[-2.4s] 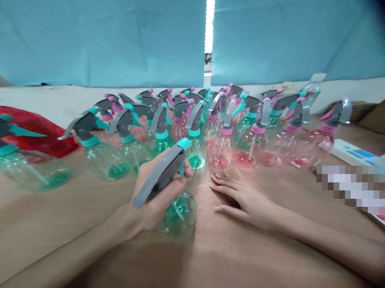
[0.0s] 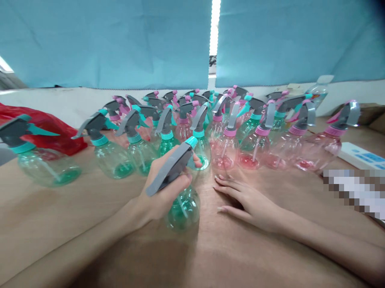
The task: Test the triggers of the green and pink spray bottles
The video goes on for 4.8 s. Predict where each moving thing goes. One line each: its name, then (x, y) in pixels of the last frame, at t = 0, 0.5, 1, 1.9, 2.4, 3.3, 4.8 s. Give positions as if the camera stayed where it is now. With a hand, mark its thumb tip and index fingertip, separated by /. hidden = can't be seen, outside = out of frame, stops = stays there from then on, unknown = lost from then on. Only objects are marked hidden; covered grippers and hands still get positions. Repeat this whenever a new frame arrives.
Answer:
green spray bottle with grey trigger head: (179, 192) (179, 188) (178, 194) (15, 222) (65, 174) (71, 164) (72, 155)
green spray bottle with grey trigger head: (107, 149) (107, 149) (107, 149) (107, 149) (107, 149) (107, 161) (172, 196)
left hand: (191, 176)/(197, 167) (196, 176)/(195, 152) (192, 187)/(186, 158) (32, 204)/(41, 188) (69, 166)/(64, 161) (60, 165)/(54, 152) (185, 177)/(194, 157)
right hand: (221, 211)/(213, 187) (221, 211)/(212, 187) (220, 212)/(213, 192) (100, 187)/(108, 158) (91, 165)/(115, 139) (92, 167)/(109, 150) (210, 220)/(202, 187)

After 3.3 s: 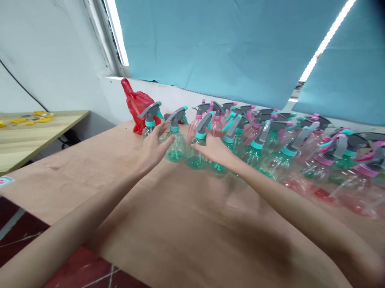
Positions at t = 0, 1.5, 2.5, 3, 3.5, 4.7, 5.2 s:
green spray bottle with grey trigger head: (175, 138) (196, 133) stops
green spray bottle with grey trigger head: (199, 144) (293, 191) (299, 190) (295, 190) hidden (296, 189) (298, 189)
left hand: (175, 136)/(168, 125) (305, 180)/(313, 166) (307, 183)/(315, 165) (302, 180)/(307, 176) unknown
right hand: (192, 145)/(199, 136) (291, 228)/(275, 196) unknown

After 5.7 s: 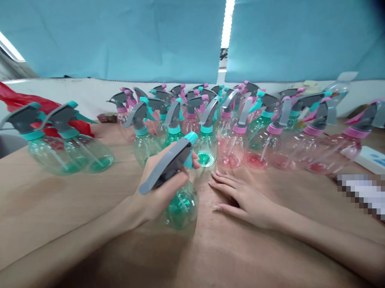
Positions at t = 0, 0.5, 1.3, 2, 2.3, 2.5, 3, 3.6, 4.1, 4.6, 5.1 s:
green spray bottle with grey trigger head: (177, 190) (178, 188) (180, 187) (180, 186) (180, 187) (179, 187) (177, 187) (178, 187) (178, 187) (178, 187) (186, 184)
left hand: (189, 172)/(197, 164) (190, 174)/(200, 151) (194, 171)/(195, 142) (195, 171)/(198, 146) (193, 172)/(197, 151) (191, 172)/(193, 158) (192, 171)/(194, 151) (194, 173)/(197, 142) (193, 174)/(196, 142) (195, 170)/(197, 141) (202, 167)/(205, 144)

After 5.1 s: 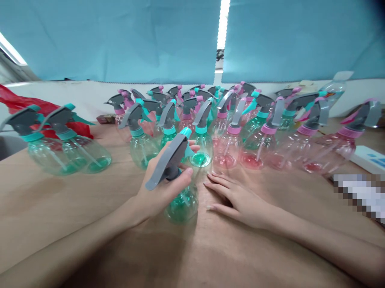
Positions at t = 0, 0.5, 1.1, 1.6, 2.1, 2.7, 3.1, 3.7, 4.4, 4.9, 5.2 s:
green spray bottle with grey trigger head: (177, 184) (189, 182) (187, 184) (187, 184) (187, 184) (186, 184) (186, 183) (184, 187) (186, 186) (184, 191) (151, 203)
left hand: (193, 167)/(197, 145) (203, 169)/(210, 146) (199, 173)/(207, 158) (199, 173)/(206, 159) (202, 171)/(206, 144) (202, 171)/(205, 144) (203, 171)/(205, 144) (198, 174)/(204, 160) (203, 172)/(208, 146) (197, 178)/(195, 171) (173, 190)/(169, 178)
right hand: (210, 210)/(204, 183) (209, 210)/(203, 183) (210, 210)/(203, 183) (210, 210)/(203, 184) (210, 210)/(203, 183) (210, 209)/(203, 183) (210, 209)/(203, 183) (210, 209)/(204, 183) (211, 212)/(204, 184) (192, 223)/(191, 185) (141, 241)/(154, 204)

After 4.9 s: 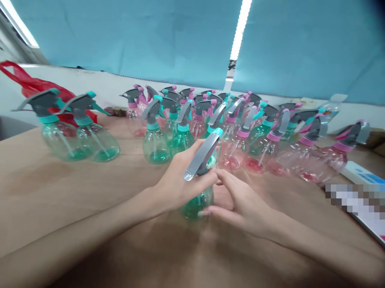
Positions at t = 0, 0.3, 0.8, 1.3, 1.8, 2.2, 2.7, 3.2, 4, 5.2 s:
green spray bottle with grey trigger head: (199, 182) (168, 191) (115, 166) (124, 145) (126, 140) (126, 139) (124, 133) stops
green spray bottle with grey trigger head: (154, 135) (154, 135) (154, 135) (154, 135) (154, 135) (154, 135) (154, 135) (154, 139) (146, 188) (200, 172)
left hand: (212, 170)/(212, 164) (194, 178)/(190, 167) (71, 157)/(88, 157) (81, 155)/(103, 162) (110, 161)/(115, 169) (118, 165)/(121, 172) (113, 163)/(123, 174) (107, 162)/(122, 175) (148, 180)/(141, 149) (214, 157)/(220, 144)
right hand: (204, 211)/(204, 178) (160, 223)/(170, 192) (104, 185)/(116, 151) (114, 159)/(127, 135) (107, 156)/(129, 134) (111, 154)/(129, 130) (147, 155)/(151, 146) (144, 144)/(161, 122) (136, 205)/(154, 186) (218, 207)/(213, 180)

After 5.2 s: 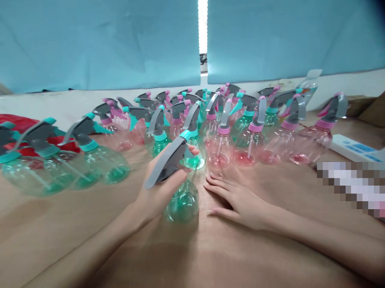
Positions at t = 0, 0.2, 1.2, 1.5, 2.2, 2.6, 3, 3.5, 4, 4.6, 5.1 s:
green spray bottle with grey trigger head: (177, 188) (179, 181) (171, 188) (173, 186) (172, 188) (173, 187) (171, 187) (170, 188) (167, 191) (170, 188) (171, 187)
left hand: (189, 168)/(195, 152) (186, 172)/(193, 151) (178, 173)/(185, 165) (181, 169)/(188, 150) (181, 171)/(188, 151) (182, 171)/(189, 151) (184, 171)/(189, 152) (182, 173)/(188, 159) (180, 174)/(183, 168) (184, 168)/(187, 149) (184, 167)/(187, 150)

